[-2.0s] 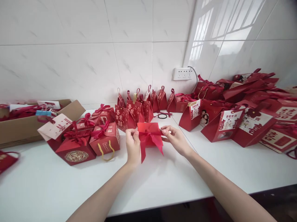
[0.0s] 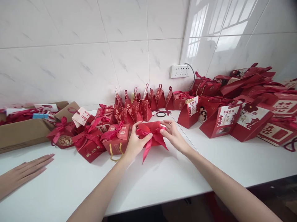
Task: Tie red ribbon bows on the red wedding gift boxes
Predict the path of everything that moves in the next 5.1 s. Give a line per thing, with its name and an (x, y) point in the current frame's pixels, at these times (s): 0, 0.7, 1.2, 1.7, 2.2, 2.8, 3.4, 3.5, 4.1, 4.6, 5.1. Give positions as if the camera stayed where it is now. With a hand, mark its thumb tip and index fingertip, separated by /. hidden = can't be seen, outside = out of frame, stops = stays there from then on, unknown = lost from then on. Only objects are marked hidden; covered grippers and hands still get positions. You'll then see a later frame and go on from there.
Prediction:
small red gift box with ribbon bow: (151, 134) (150, 135) (151, 134) (150, 134) (154, 135) (153, 142) (152, 143) (152, 143) (153, 142) stops
left hand: (151, 133)/(142, 122) (150, 134)/(143, 124) (145, 129)/(143, 121) (140, 128)/(139, 131) (144, 129)/(141, 136) (146, 130)/(140, 138) (144, 129)/(139, 137) (144, 129)/(140, 137) stops
right hand: (160, 129)/(162, 121) (162, 126)/(164, 132) (154, 148)/(156, 119) (155, 147)/(149, 134) (154, 139)/(152, 134) (146, 149)/(147, 135) (153, 144)/(150, 146) (153, 143)/(150, 145) (152, 144)/(147, 140) (156, 137)/(155, 134) (160, 135)/(157, 132)

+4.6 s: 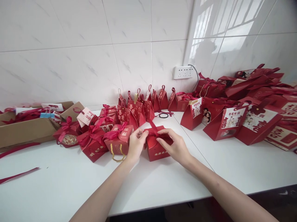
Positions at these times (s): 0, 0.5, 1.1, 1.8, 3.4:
small red gift box with ribbon bow: (157, 144) (158, 144) (157, 145) (159, 146) (158, 137)
left hand: (149, 131)/(143, 138) (150, 131)/(144, 138) (148, 131)/(144, 138) (148, 131)/(143, 138) (153, 141)/(148, 122)
right hand: (159, 138)/(158, 135) (164, 136)/(161, 133) (156, 145)/(156, 146) (180, 130)/(172, 132) (162, 150)/(165, 122)

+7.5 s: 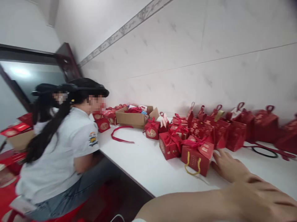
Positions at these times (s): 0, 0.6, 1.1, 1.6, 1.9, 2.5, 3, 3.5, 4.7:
red gift box with white wedding card and window: hidden hidden hidden hidden hidden hidden hidden (272, 179) (295, 195)
right hand: (214, 158)/(209, 157) (212, 159)/(209, 161) (212, 158)/(209, 155) (210, 155)/(210, 152) (210, 155)/(210, 152) outside unknown

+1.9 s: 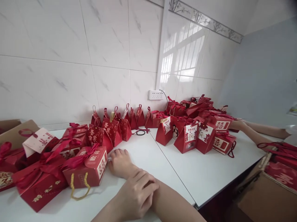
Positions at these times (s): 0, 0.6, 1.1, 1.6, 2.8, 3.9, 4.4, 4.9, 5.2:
red gift box with white wedding card and window: (187, 137) (187, 137) (191, 144) (127, 165) (135, 169) (126, 165) (126, 165) (126, 167) (134, 177)
left hand: (150, 190)/(158, 188) (146, 188)/(150, 193) (144, 184)/(151, 187) (120, 152)/(118, 144) (123, 161)/(121, 159) (122, 150)/(119, 149) (122, 150)/(119, 151) (118, 153)/(117, 158) (129, 161)/(131, 154)
right hand: (109, 161)/(111, 157) (161, 135)/(158, 134) (200, 134)/(200, 130) (138, 141)/(137, 137) (136, 148)/(138, 146) (136, 149)/(136, 146) (142, 146)/(136, 147) (142, 146)/(135, 144) (134, 152)/(136, 157)

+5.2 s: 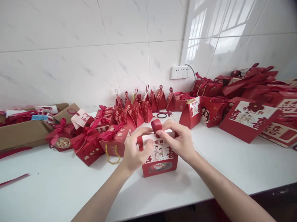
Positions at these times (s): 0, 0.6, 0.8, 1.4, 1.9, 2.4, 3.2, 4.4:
left hand: (152, 139)/(154, 133) (152, 133)/(153, 136) (151, 134)/(153, 136) (150, 139)/(149, 133) (149, 137)/(149, 134) (149, 137)/(149, 135) (150, 139)/(150, 134) (152, 137)/(152, 136)
right hand: (157, 131)/(159, 136) (159, 137)/(155, 136) (159, 137)/(155, 137) (158, 136)/(153, 137) (158, 138)/(153, 137) (159, 136)/(153, 136) (158, 137)/(154, 137) (158, 137)/(156, 136)

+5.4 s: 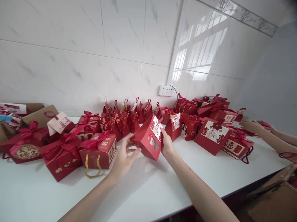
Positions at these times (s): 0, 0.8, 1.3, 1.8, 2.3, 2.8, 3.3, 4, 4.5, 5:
red gift box with white wedding card and window: (149, 138) (151, 145) (137, 132) (140, 133) (153, 139) (153, 144) (164, 152) (142, 137) (146, 139) (155, 144)
left hand: (140, 147)/(134, 135) (152, 169)/(140, 136) (118, 139)/(124, 130) (120, 143)/(123, 131) (146, 160)/(145, 150) (145, 170)/(144, 152) (152, 176)/(159, 162) (131, 140)/(127, 133) (133, 143)/(131, 134) (131, 150)/(138, 143)
right hand: (160, 128)/(157, 129) (144, 141)/(139, 145) (154, 133)/(153, 139) (159, 131)/(158, 136) (173, 126)/(171, 131) (173, 128)/(170, 133) (160, 131)/(153, 135) (157, 133)/(160, 138) unknown

